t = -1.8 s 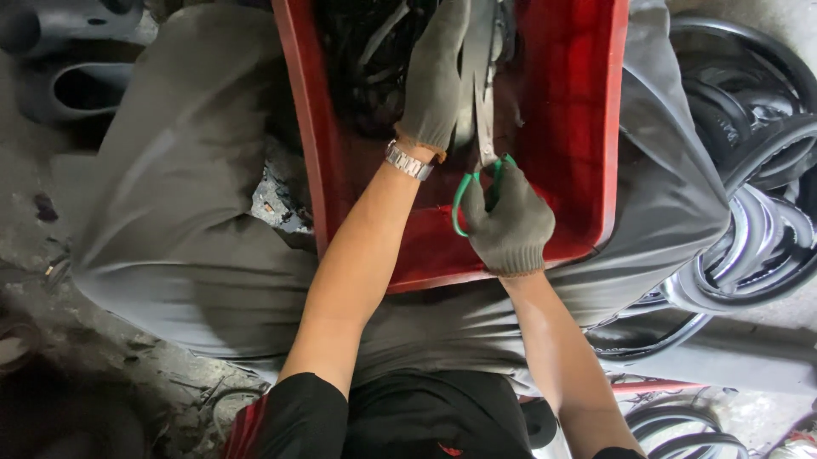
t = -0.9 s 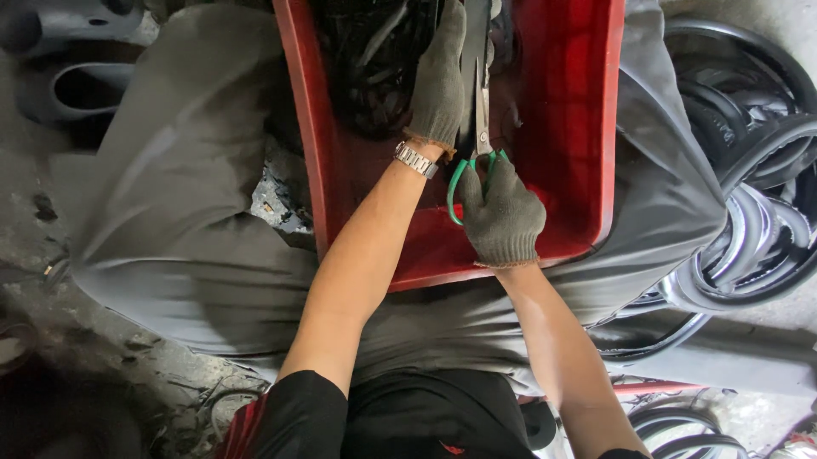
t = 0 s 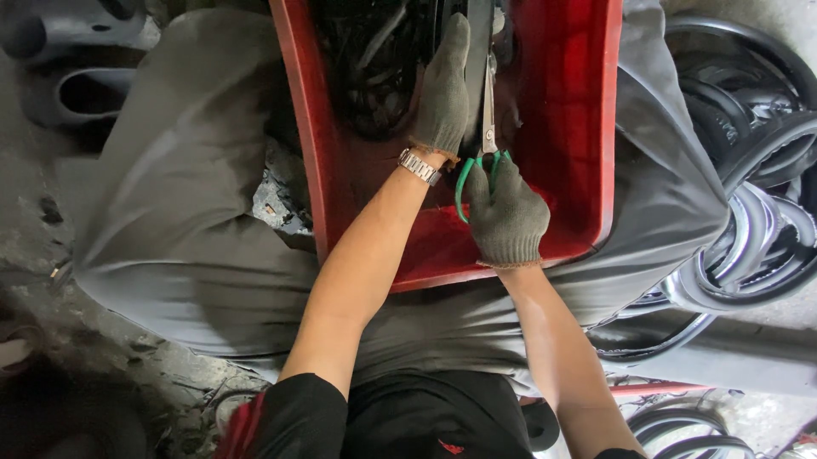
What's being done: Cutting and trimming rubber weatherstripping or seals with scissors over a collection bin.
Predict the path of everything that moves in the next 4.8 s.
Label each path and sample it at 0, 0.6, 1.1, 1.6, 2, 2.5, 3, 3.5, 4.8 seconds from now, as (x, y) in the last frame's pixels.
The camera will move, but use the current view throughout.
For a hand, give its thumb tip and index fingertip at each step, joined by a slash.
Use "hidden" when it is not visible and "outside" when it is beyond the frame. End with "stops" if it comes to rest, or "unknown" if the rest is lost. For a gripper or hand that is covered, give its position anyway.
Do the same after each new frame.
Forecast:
green-handled scissors: (489, 142) (486, 150) (487, 146) (488, 143) (493, 142) (492, 147) (493, 163) stops
left hand: (458, 33)/(467, 15) (445, 17)/outside (456, 27)/(466, 9) (458, 30)/(482, 41) (462, 43)/(466, 27) (443, 23)/(478, 34) (455, 10)/outside (465, 13)/(499, 41) (465, 30)/(494, 58)
right hand: (472, 168)/(492, 171) (469, 175)/(490, 172) (470, 171)/(489, 166) (471, 170)/(491, 167) (476, 167)/(495, 169) (479, 170)/(496, 177) (477, 186)/(494, 180) stops

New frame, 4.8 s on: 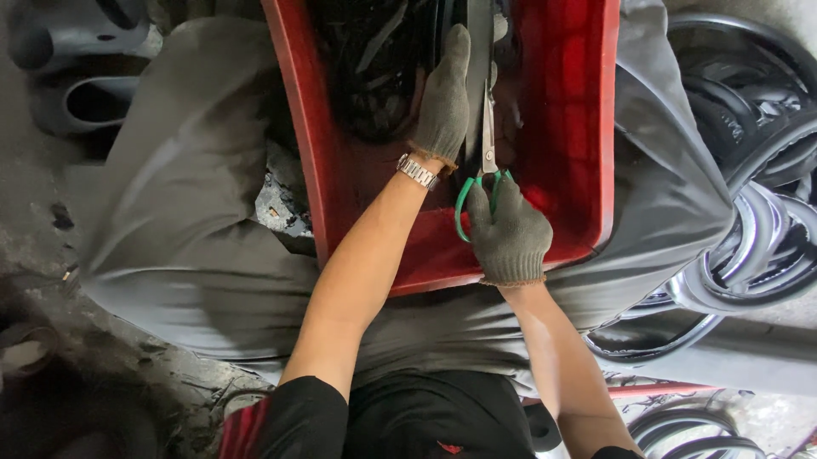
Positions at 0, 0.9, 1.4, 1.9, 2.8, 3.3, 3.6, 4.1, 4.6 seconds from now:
left hand: (459, 37)/(489, 63) (442, 9)/(484, 37) (456, 22)/(489, 42) (459, 35)/(481, 23) (465, 46)/(495, 68) (445, 30)/(482, 45) (449, 20)/(487, 48) (461, 46)/(464, 20) (465, 47)/(466, 28)
right hand: (473, 188)/(492, 191) (471, 197)/(491, 192) (467, 183)/(492, 175) (467, 180)/(491, 172) (478, 176)/(496, 179) (476, 193)/(497, 191) (471, 194)/(492, 190) (472, 187)/(493, 181) (476, 182)/(496, 182)

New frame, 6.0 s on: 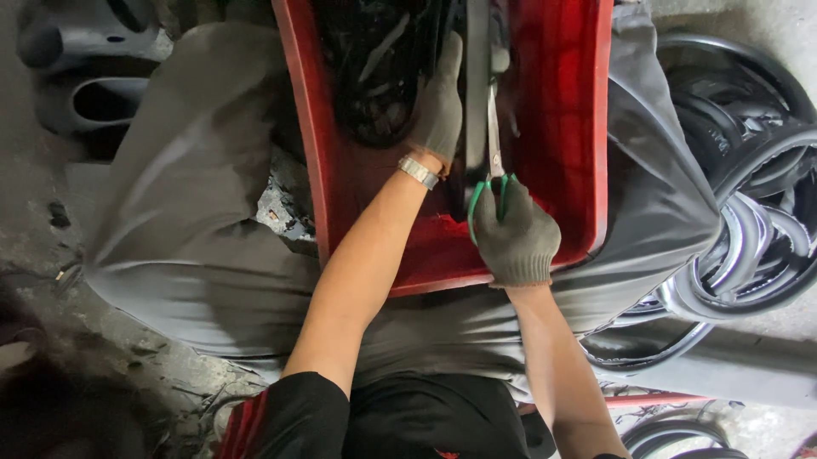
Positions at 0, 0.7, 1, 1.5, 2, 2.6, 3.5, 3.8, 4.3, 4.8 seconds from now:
green-handled scissors: (495, 166) (492, 187) (487, 189) (485, 167) (485, 159) (488, 149) (481, 183) (473, 168) (468, 165) (471, 155)
black rubber seal ring: (476, 83) (472, 86) (467, 83) (471, 77) (473, 73) (473, 73) (461, 82) (458, 79) (453, 76) (454, 73)
left hand: (451, 45)/(474, 56) (448, 14)/(488, 36) (447, 18)/(484, 48) (452, 28)/(486, 41) (453, 43)/(471, 36) (451, 55)/(465, 45) (438, 18)/(485, 41) (431, 21)/(475, 44) (429, 20)/(464, 26) (431, 14)/(470, 37)
right hand: (482, 188)/(499, 195) (484, 211)/(494, 211) (478, 211)/(490, 214) (467, 193)/(490, 187) (469, 186)/(489, 187) (474, 175)/(495, 184) (467, 205)/(489, 206) (454, 194)/(486, 184) (451, 193)/(481, 185) (454, 183)/(484, 173)

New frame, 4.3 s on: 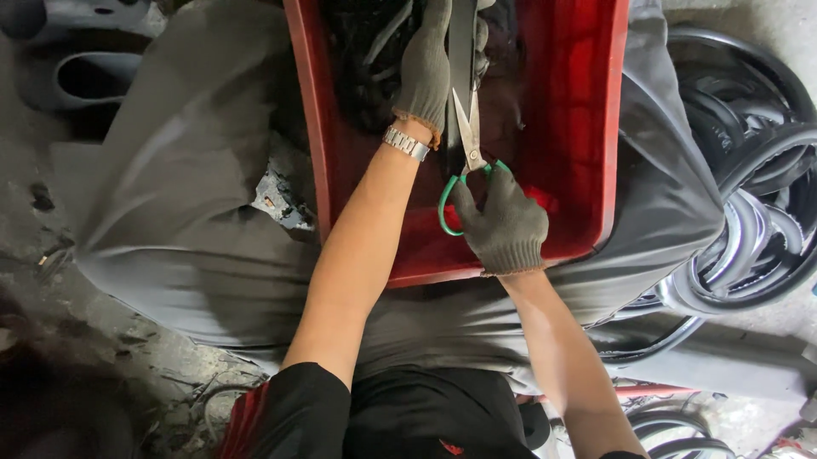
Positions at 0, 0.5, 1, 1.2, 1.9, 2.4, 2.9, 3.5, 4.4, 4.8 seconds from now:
green-handled scissors: (474, 158) (477, 148) (488, 145) (489, 142) (493, 142) (490, 139) (489, 133) (495, 149) (496, 139) (496, 138)
black rubber seal ring: (461, 66) (463, 62) (477, 65) (478, 65) (475, 67) (477, 60) (474, 60) (481, 60) (494, 52) (492, 50)
left hand: (438, 6)/(473, 15) (442, 0)/(480, 26) (459, 5)/(494, 38) (464, 19)/(493, 48) (454, 30)/(489, 54) (458, 21)/(496, 42) (452, 20)/(494, 46) (458, 10)/(475, 1) (474, 19)/(503, 36) (474, 20)/(502, 55)
right hand: (456, 187)/(485, 179) (459, 176)/(489, 167) (471, 171)/(493, 171) (472, 168)/(494, 173) (479, 167)/(498, 176) (475, 166)/(499, 163) (473, 161)/(497, 168) (478, 174)/(500, 174) (479, 166)/(501, 169) (480, 165)/(503, 174)

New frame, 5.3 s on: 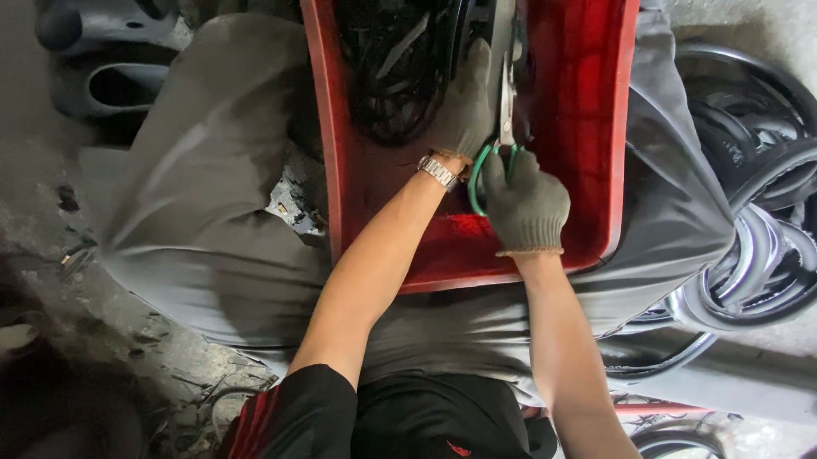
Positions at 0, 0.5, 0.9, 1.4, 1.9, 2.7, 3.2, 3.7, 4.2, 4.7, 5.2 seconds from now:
green-handled scissors: (506, 135) (495, 163) (492, 163) (497, 159) (492, 180) (488, 145) (492, 143) (498, 140) (504, 134) (491, 159) (489, 148)
black rubber seal ring: (498, 66) (484, 72) (483, 76) (483, 82) (483, 87) (482, 71) (486, 68) (493, 72) (494, 75) (477, 77) (487, 71)
left hand: (484, 73)/(484, 44) (464, 24)/(492, 33) (459, 27)/(498, 46) (463, 30)/(497, 33) (465, 38)/(474, 13) (462, 26)/(487, 59) (463, 41)/(483, 30) (476, 47)/(499, 51) (478, 58)/(489, 46) (460, 27)/(490, 42) (470, 42)/(506, 60)
right hand: (492, 169)/(500, 162) (482, 185)/(502, 191) (477, 190)/(497, 188) (485, 186)/(506, 193) (475, 205)/(498, 202) (469, 172)/(493, 170) (472, 169)/(495, 169) (478, 164)/(500, 172) (491, 156)/(507, 171) (475, 180)/(494, 180) (471, 172)/(493, 174)

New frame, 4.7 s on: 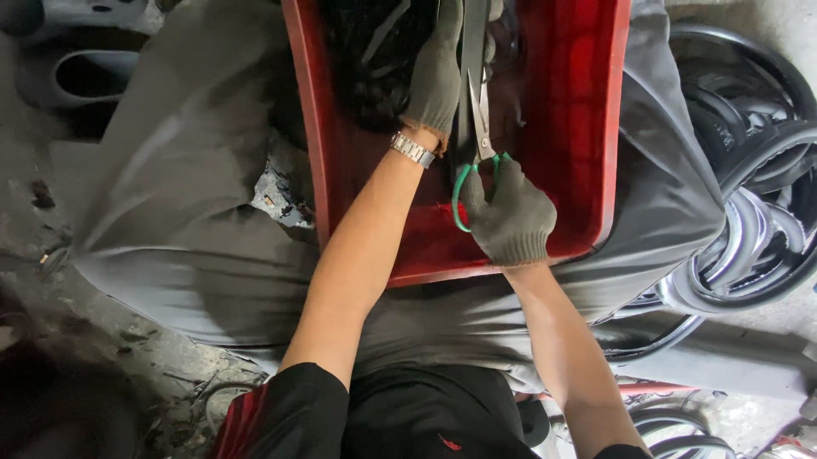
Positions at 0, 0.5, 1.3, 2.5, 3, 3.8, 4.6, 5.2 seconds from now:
green-handled scissors: (485, 148) (483, 137) (503, 119) (484, 132) (491, 129) (518, 113) (579, 102) (571, 83)
black rubber seal ring: (470, 61) (480, 55) (489, 61) (482, 49) (487, 52) (494, 64) (710, 101) hidden
left hand: (450, 7)/(482, 23) (462, 24)/(499, 42) (469, 43)/(477, 24) (464, 25)/(491, 48) (472, 30)/(498, 54) (477, 37)/(501, 25) (661, 160)/(649, 105) (460, 38)/outside
right hand: (469, 171)/(489, 170) (465, 162)/(488, 163) (490, 147)/(508, 157) (465, 162)/(488, 164) (471, 156)/(494, 166) (509, 133)/(516, 149) (548, 126)/(536, 134) (543, 120)/(526, 126)

